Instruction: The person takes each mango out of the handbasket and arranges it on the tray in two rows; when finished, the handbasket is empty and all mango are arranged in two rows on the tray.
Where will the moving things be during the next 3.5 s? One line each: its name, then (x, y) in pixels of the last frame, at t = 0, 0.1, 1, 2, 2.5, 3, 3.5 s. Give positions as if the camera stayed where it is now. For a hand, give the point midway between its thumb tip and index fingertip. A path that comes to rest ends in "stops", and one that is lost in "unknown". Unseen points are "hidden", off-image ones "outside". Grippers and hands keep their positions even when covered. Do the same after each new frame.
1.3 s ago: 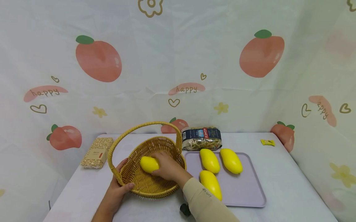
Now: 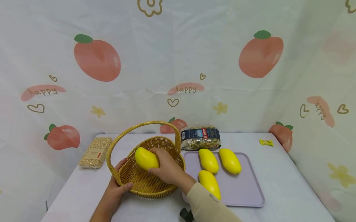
yellow mango: (147, 159) (147, 160) (168, 166) (197, 176) (218, 175) (231, 181) (231, 186)
right hand: (146, 161) (147, 161) (165, 168) (196, 178) (218, 177) (230, 182) (230, 186)

